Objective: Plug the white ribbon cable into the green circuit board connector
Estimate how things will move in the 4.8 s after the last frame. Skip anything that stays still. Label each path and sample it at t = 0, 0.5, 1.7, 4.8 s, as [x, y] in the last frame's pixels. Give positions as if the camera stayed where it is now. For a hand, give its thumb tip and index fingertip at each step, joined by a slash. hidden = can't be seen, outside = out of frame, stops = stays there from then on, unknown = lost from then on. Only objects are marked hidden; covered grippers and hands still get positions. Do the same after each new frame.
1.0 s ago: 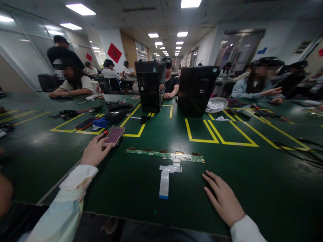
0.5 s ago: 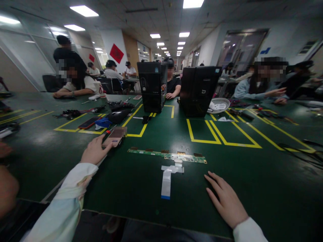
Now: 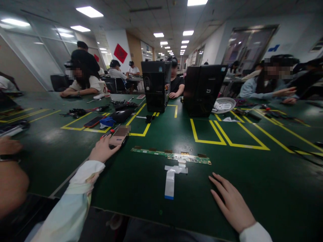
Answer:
smartphone with pinkish screen: [120, 136] [120, 136] [120, 136] [166, 168]
left hand: [121, 144]/[111, 134] [121, 146]/[117, 138] [120, 146]/[114, 138] [172, 195]/[156, 155]

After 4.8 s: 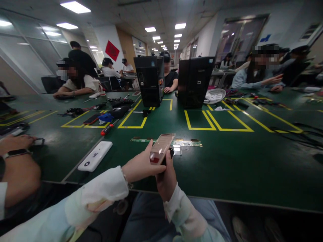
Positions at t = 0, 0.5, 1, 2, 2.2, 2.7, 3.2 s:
smartphone with pinkish screen: [161, 149] [178, 172] [205, 198] [204, 202] [205, 203] [202, 198] [198, 194]
left hand: [166, 168]/[153, 140] [170, 190]/[161, 160] [187, 189]/[189, 171] [195, 204]/[197, 182] [196, 204]/[198, 182] [195, 218]/[198, 181] [205, 234]/[207, 187]

